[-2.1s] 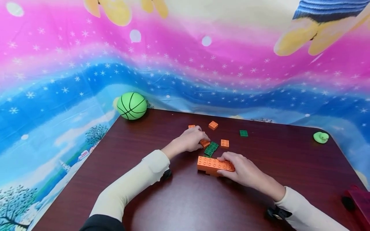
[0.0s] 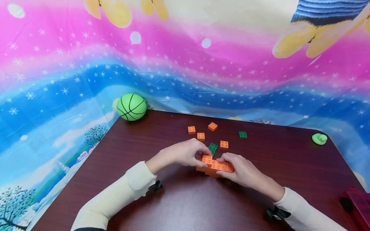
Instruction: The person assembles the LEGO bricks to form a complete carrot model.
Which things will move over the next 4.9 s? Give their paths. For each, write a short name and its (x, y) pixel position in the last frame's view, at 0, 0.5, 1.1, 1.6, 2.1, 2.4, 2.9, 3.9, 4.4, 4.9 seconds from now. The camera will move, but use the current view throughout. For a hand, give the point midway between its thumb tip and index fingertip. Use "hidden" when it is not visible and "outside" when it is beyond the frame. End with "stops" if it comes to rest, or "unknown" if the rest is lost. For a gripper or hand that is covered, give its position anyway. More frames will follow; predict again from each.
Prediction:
orange square LEGO brick: (224, 144) (224, 144) (224, 144) (224, 144) (224, 144) (224, 144) (224, 144) (224, 145) (229, 143) (229, 151)
right hand: (213, 168) (213, 168) (213, 168) (213, 168) (213, 169) (214, 169) (228, 142) (219, 148) (225, 146) (224, 154)

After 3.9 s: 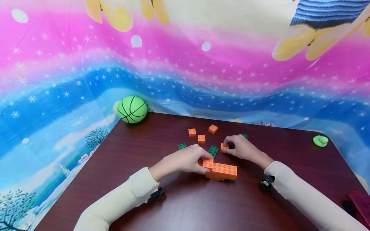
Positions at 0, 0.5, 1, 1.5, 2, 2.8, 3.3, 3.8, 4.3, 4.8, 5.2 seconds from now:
orange square LEGO brick: (224, 147) (230, 145) (230, 153) (221, 162) (218, 165) stops
orange square LEGO brick: (213, 129) (213, 129) (213, 129) (213, 129) (213, 129) (213, 129) (213, 129) (213, 129) (213, 129) (213, 129) (219, 135)
right hand: (220, 150) (226, 148) (225, 157) (218, 169) (214, 171) (213, 171) (215, 172) (219, 149) (216, 133) (210, 130) (215, 138)

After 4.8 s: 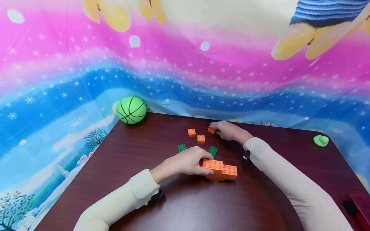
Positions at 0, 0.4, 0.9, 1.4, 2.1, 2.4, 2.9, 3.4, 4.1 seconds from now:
orange square LEGO brick: (212, 130) (218, 136) (228, 141) (237, 157) (230, 166) (229, 166) (229, 167) (228, 166) (226, 168)
left hand: (211, 168) (211, 168) (211, 169) (211, 169) (211, 169) (212, 168) (211, 169) (212, 169) (200, 140)
right hand: (209, 130) (215, 138) (222, 144) (231, 158) (222, 168) (223, 169) (222, 170) (221, 170) (219, 171)

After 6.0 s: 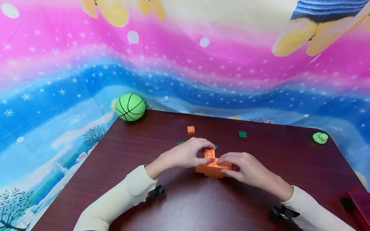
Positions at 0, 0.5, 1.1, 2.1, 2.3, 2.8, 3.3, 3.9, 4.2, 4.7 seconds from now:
orange square LEGO brick: (191, 130) (191, 130) (191, 130) (191, 130) (191, 130) (191, 130) (191, 130) (194, 130) (209, 132) (222, 140)
right hand: (216, 168) (217, 168) (218, 169) (218, 169) (218, 169) (218, 145) (201, 132) (194, 133) (208, 136) (219, 143)

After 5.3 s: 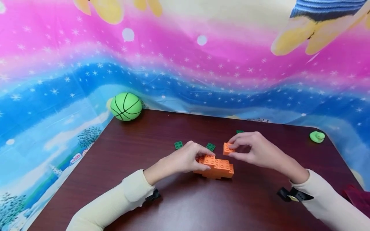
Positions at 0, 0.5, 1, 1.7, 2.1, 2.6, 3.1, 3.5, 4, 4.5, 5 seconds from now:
orange square LEGO brick: (228, 148) (220, 160) (220, 160) (220, 161) (219, 160) (220, 160) (220, 160) (220, 160) (220, 161) (219, 165) (220, 165)
green square LEGO plate: (178, 145) (178, 145) (178, 145) (178, 145) (178, 145) (178, 143) (180, 147) (185, 150) stops
green square LEGO plate: (240, 132) (240, 132) (240, 132) (240, 132) (240, 132) (240, 132) (240, 132) (240, 132) (240, 133) (238, 137) (234, 149)
left hand: (209, 162) (210, 163) (210, 164) (211, 163) (210, 159) (182, 141) (179, 149) (185, 151) (214, 157) (213, 168) (213, 169)
right hand: (226, 155) (218, 168) (217, 168) (218, 169) (219, 169) (219, 169) (219, 169) (217, 169) (236, 134) (237, 141) (229, 152)

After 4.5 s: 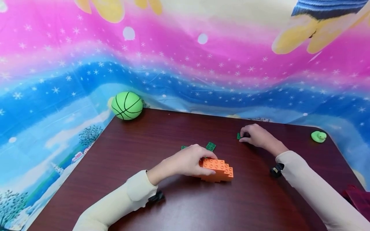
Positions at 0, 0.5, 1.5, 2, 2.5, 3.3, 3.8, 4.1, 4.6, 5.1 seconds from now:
green square LEGO plate: (239, 137) (234, 148) (227, 166) stops
green square LEGO plate: hidden hidden hidden (203, 158) (199, 160) (199, 145) (203, 159) (203, 161) stops
left hand: (213, 167) (213, 168) (214, 168) (201, 152) (195, 160) (200, 148) (203, 162) (204, 164) stops
right hand: (237, 140) (229, 151) (221, 171) (221, 171) (221, 170) (218, 169) (216, 169) (217, 170) (216, 170) (216, 157)

